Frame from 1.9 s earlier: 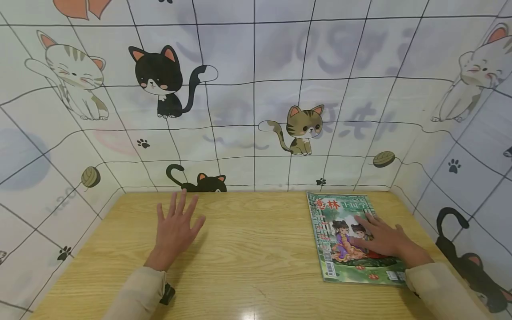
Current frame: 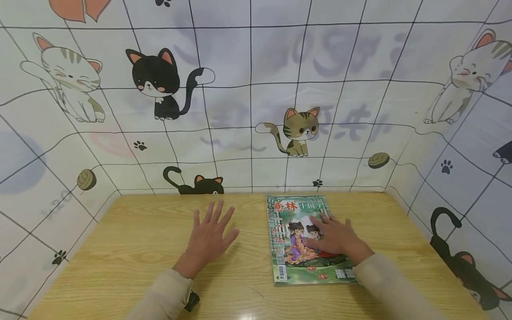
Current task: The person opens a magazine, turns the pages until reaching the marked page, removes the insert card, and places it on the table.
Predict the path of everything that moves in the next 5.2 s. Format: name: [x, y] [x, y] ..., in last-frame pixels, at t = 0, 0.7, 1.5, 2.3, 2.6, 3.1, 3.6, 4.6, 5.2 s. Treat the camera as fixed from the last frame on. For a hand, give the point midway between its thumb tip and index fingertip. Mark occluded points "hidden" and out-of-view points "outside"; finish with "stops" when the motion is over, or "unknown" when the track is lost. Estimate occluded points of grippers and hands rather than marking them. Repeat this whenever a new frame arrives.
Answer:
illustrated magazine with green cover: [305, 236] [289, 239] [276, 240] [268, 239] stops
left hand: [238, 220] [259, 236] [261, 249] [252, 249] [251, 249] [251, 249] [251, 249] [254, 249] [266, 266]
right hand: [311, 230] [295, 231] [283, 232] [294, 252] [300, 260] [300, 261] [300, 260] [299, 252] [298, 245]

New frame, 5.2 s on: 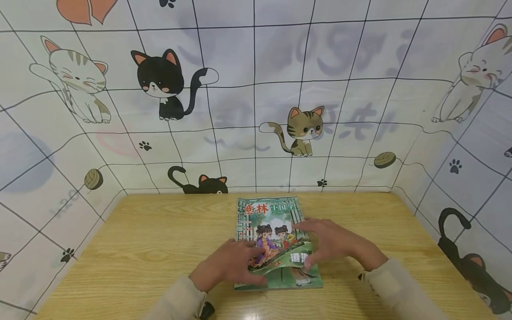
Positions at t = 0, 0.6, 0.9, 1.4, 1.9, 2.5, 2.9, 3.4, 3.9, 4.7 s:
illustrated magazine with green cover: [272, 239] [272, 239] [273, 240] [269, 237] [264, 235] [258, 236] [251, 236] [248, 236] stops
left hand: [270, 267] [275, 259] [273, 258] [256, 240] [248, 248] [245, 236] [246, 243] stops
right hand: [302, 245] [311, 222] [311, 245] [304, 260] stops

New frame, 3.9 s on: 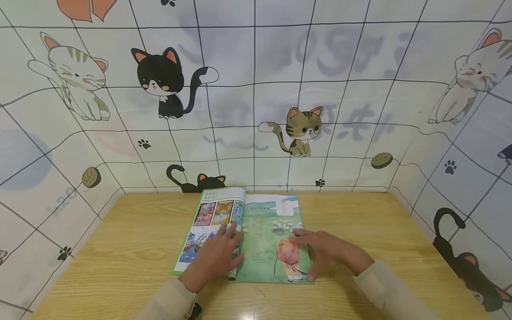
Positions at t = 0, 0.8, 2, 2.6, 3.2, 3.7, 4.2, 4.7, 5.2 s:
left hand: [246, 243] [246, 243] [252, 251] [253, 256] [251, 250] [257, 244] [254, 255] [247, 259] [245, 253]

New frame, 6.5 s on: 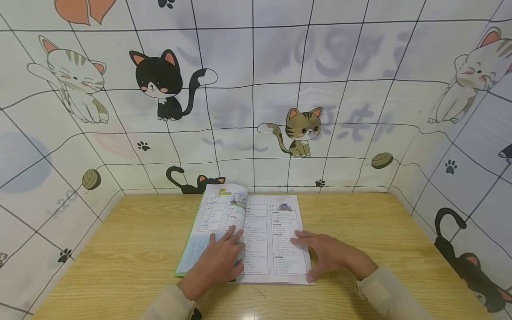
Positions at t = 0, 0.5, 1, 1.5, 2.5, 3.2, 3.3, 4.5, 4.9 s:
left hand: [245, 255] [246, 255] [254, 260] [254, 262] [267, 257] [252, 256] [250, 258] [245, 254] [245, 253]
right hand: [302, 259] [299, 255] [298, 252] [296, 246] [301, 225] [299, 252] [298, 257] [299, 262] [299, 261]

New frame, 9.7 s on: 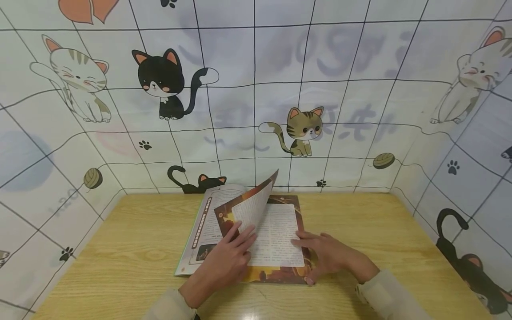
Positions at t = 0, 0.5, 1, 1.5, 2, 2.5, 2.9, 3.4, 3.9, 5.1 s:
left hand: [249, 258] [244, 257] [243, 259] [243, 259] [242, 260] [248, 258] [249, 269] [250, 266] [250, 257] [255, 255]
right hand: [302, 260] [302, 261] [302, 260] [302, 261] [300, 259] [298, 253] [297, 250] [296, 244] [296, 232] [301, 259]

